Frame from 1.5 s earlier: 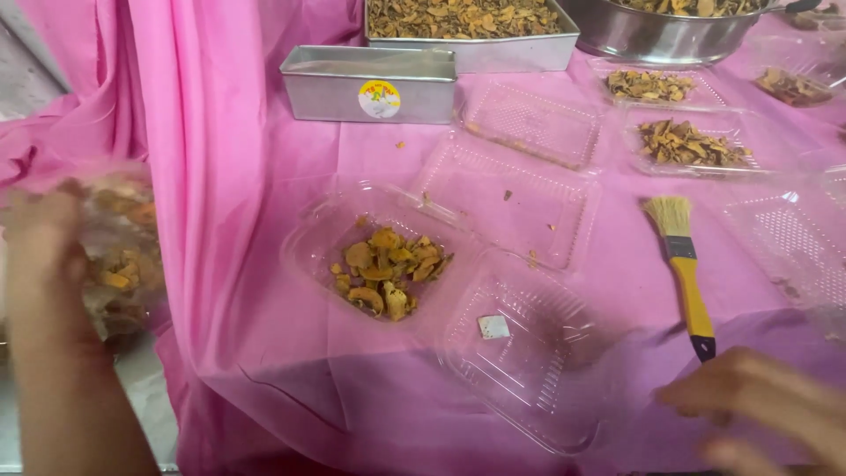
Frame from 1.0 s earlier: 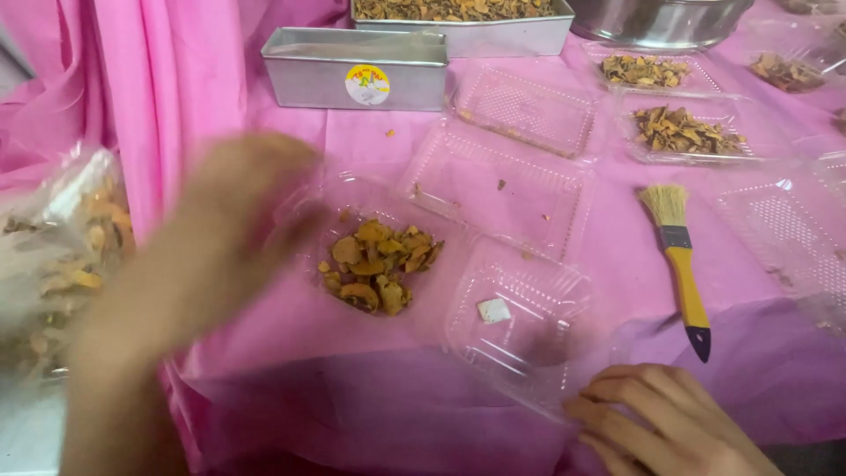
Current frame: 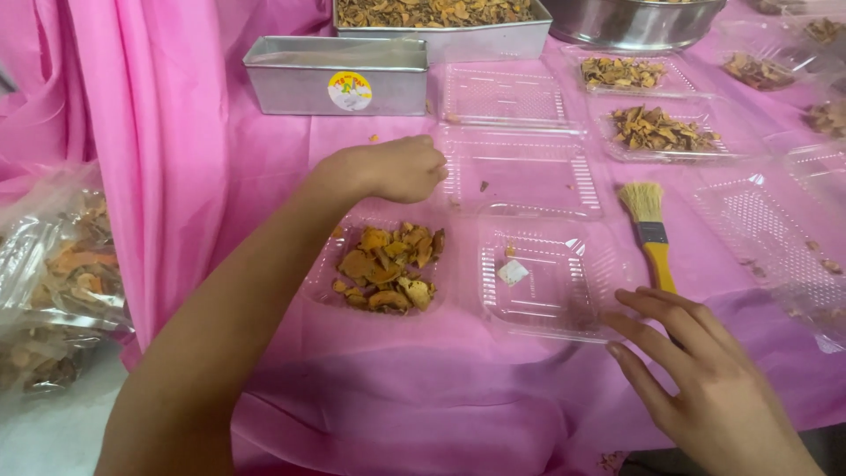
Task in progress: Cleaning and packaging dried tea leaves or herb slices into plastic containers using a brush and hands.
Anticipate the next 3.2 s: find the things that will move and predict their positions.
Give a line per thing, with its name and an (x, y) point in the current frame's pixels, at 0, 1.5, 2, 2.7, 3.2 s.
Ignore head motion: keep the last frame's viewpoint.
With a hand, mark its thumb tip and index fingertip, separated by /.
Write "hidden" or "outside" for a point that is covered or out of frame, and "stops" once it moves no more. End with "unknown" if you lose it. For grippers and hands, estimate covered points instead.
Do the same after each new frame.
square clear clamshell container: (463, 274) (443, 279) stops
left hand: (430, 173)/(411, 189) (324, 231)/(358, 196) (354, 300)/(375, 263) (379, 283)/(396, 264) (361, 258)/(410, 254)
right hand: (616, 355)/(605, 321) (601, 325)/(596, 279) (603, 329)/(606, 269) (603, 346)/(609, 272) (621, 372)/(655, 266)

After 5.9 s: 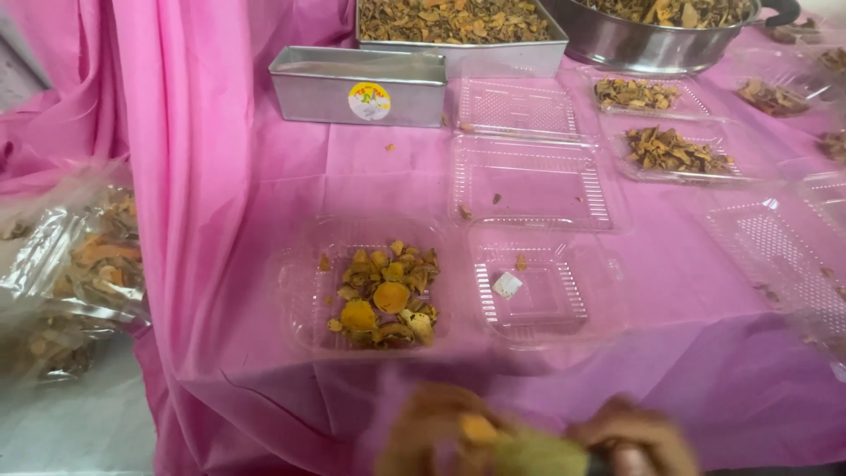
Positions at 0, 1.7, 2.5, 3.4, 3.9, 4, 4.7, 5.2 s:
yellow-handled brush: (582, 463) (569, 463) (685, 470) (648, 435) (600, 465) (629, 464) (714, 466) (710, 462)
small orange dried slice: (477, 428) (498, 372) (517, 260) stops
round orange dried slice: (390, 297) (390, 297) (397, 296) (503, 349) (515, 372) (519, 387) (542, 339) (559, 303)
left hand: (493, 442)/(500, 448) (498, 382)/(496, 366) (386, 310)/(399, 294) (479, 356)/(482, 341) (491, 379)/(509, 373) (492, 384)/(507, 382) (576, 277)/(585, 254) (396, 314)/(388, 299)
right hand: (622, 450)/(580, 441) (581, 454)/(538, 445) (669, 466)/(659, 422) (645, 431)/(614, 384) (673, 455)/(571, 416) (676, 457)/(586, 424) (760, 448)/(643, 417) (766, 443)/(648, 414)

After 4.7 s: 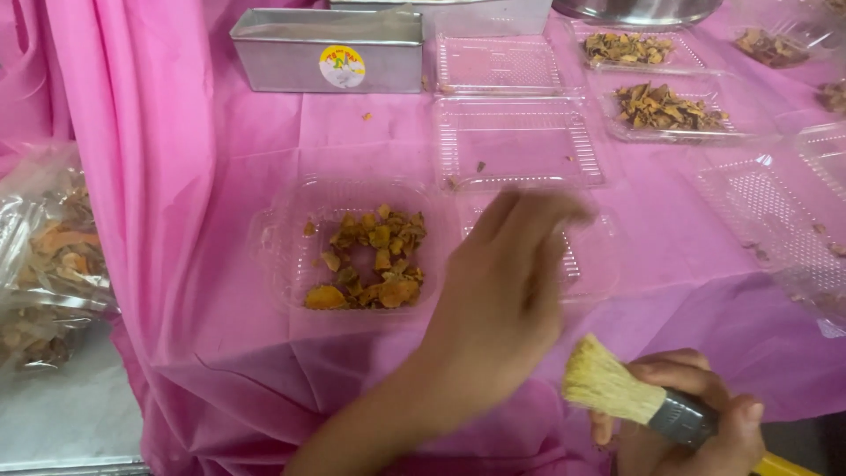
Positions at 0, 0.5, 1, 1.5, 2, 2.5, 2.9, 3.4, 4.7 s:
yellow-handled brush: (701, 427) (696, 424) (645, 351) (646, 345) (593, 380) (645, 357) (748, 353) (716, 342) (592, 358)
round orange dried slice: (526, 307) (543, 271) stops
pinch of yellow dried slices: hidden hidden hidden (367, 256) (443, 299) (482, 334) (542, 241) (553, 246) (553, 246)
left hand: (559, 243)/(569, 218) (381, 290)/(373, 275) (379, 285)/(366, 285) (383, 254)/(389, 252) (437, 295)/(446, 291) (481, 330)/(482, 319) (522, 229)/(533, 215) (362, 280)/(370, 207) (432, 303)/(440, 285)
right hand: (747, 407)/(631, 382) (753, 402)/(637, 379) (665, 317)/(581, 311) (659, 307)/(581, 303) (590, 353)/(519, 329) (669, 308)/(571, 317) (782, 312)/(678, 317) (748, 297)/(651, 299) (576, 330)/(530, 299)

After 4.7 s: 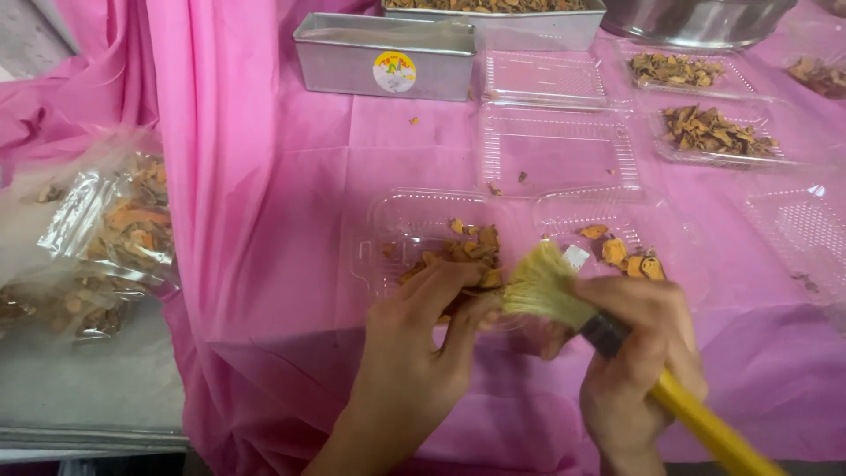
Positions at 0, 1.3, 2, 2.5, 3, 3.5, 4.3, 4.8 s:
yellow-handled brush: (641, 366) outside (757, 383) (689, 375) (673, 408) (654, 406) outside (760, 359)
pinch of orange-brown dried slices: (486, 284) (543, 259) (543, 259) (543, 259) (543, 259) (543, 259) hidden hidden
pinch of orange-brown dried slices: hidden hidden hidden (504, 273) (522, 291) (536, 286) (594, 252) (565, 267)
left hand: (481, 301)/(489, 284) (473, 293)/(485, 249) (413, 275)/(439, 259) (496, 276)/(515, 255) (498, 315)/(545, 270) (511, 297)/(533, 258) (581, 240)/(597, 189) (427, 278)/(466, 258)
right hand: (629, 337)/(578, 305) (824, 396)/(826, 346) (781, 340)/(699, 325) (702, 336)/(617, 318) (682, 359)/(594, 326) (665, 345)/(596, 324) outside/(803, 352) (801, 317)/(695, 312)

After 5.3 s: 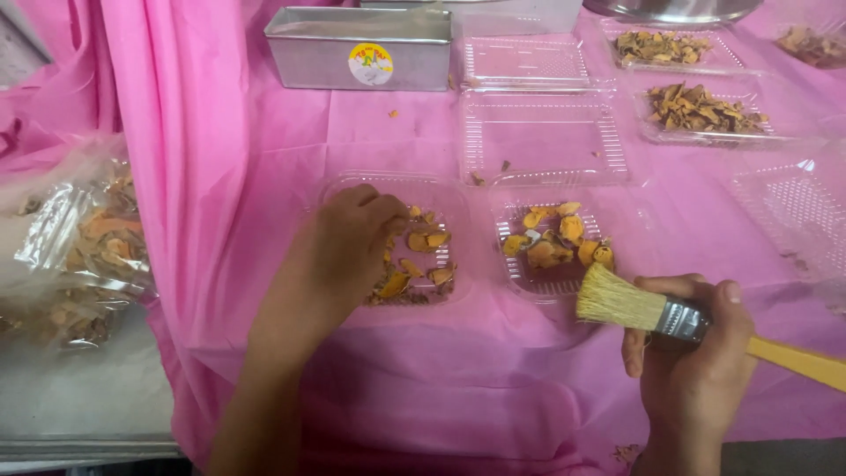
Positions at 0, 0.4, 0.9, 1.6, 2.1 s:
yellow-handled brush: (720, 335) (626, 348) (678, 350) (810, 364) (751, 349)
curled brownish dried slice: hidden (473, 260) (508, 276) (546, 247) (546, 247)
left hand: (364, 238)/(404, 229) (465, 247)/(480, 243) (499, 261)/(513, 255) (455, 218)/(475, 212) (382, 244)/(413, 247)
right hand: (725, 285)/(635, 290) (625, 291)/(549, 284) (683, 290)/(582, 292) outside/(746, 314) (763, 298)/(667, 302)

